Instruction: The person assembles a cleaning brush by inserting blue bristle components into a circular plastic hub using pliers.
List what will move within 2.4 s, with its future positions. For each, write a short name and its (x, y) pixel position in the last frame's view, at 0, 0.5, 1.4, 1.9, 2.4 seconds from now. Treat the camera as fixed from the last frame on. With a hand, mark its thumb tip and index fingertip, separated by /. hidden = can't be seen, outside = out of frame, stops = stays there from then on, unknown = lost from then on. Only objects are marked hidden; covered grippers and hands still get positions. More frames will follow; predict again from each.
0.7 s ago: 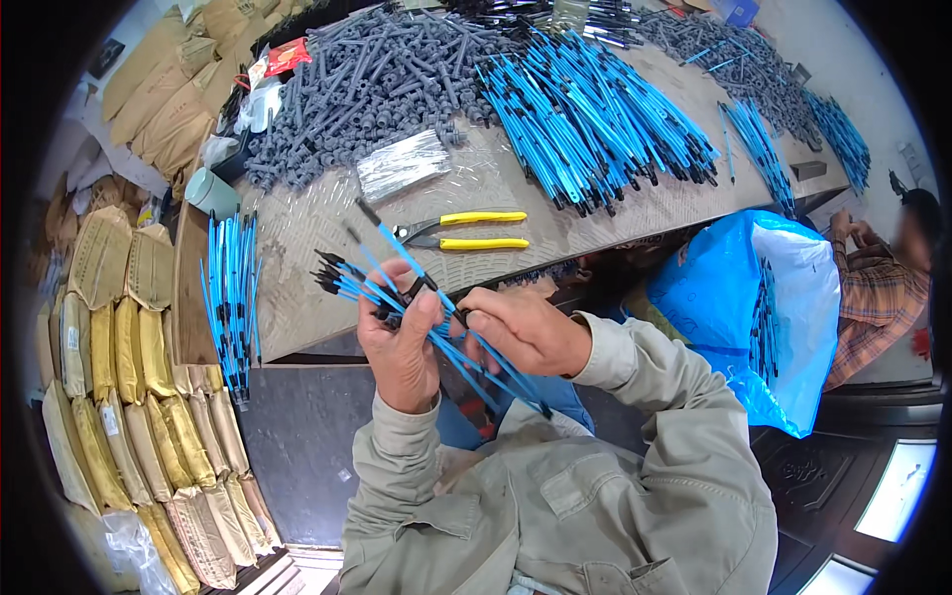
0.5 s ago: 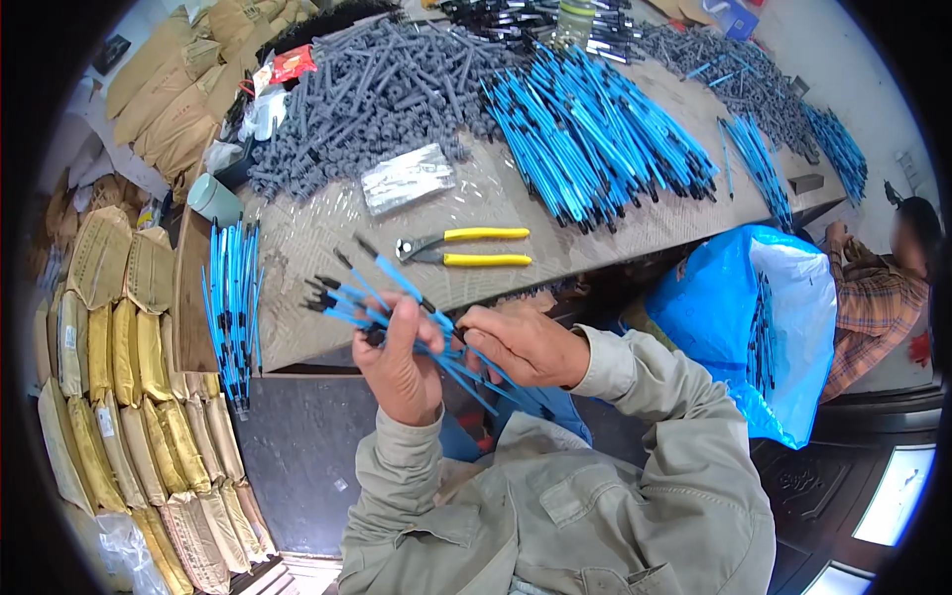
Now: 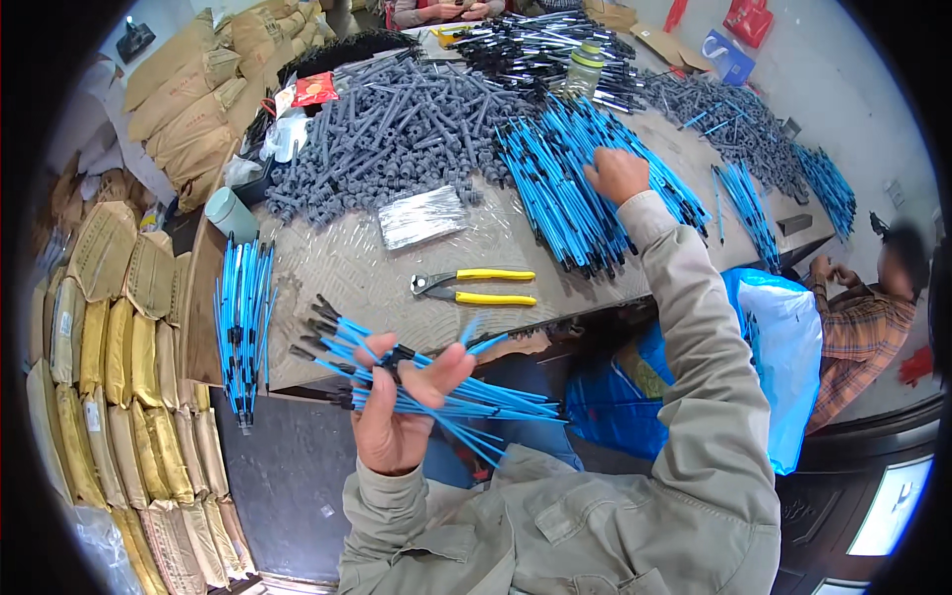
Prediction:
bundle of blue ribs on a black hub: (416, 379) (450, 393) (382, 387) (392, 368) (394, 368)
blue folding rib with black joints: hidden (622, 86) (651, 265) (447, 337) (427, 352)
left hand: (383, 379)/(386, 351) (444, 378)/(462, 367) (371, 360)/(386, 332) (394, 345)/(401, 319) (376, 353)/(387, 334)
right hand: (584, 171)/(600, 166) (625, 123)/(626, 123) (623, 315)/(621, 302) (497, 389)/(495, 374) (488, 392)/(482, 378)

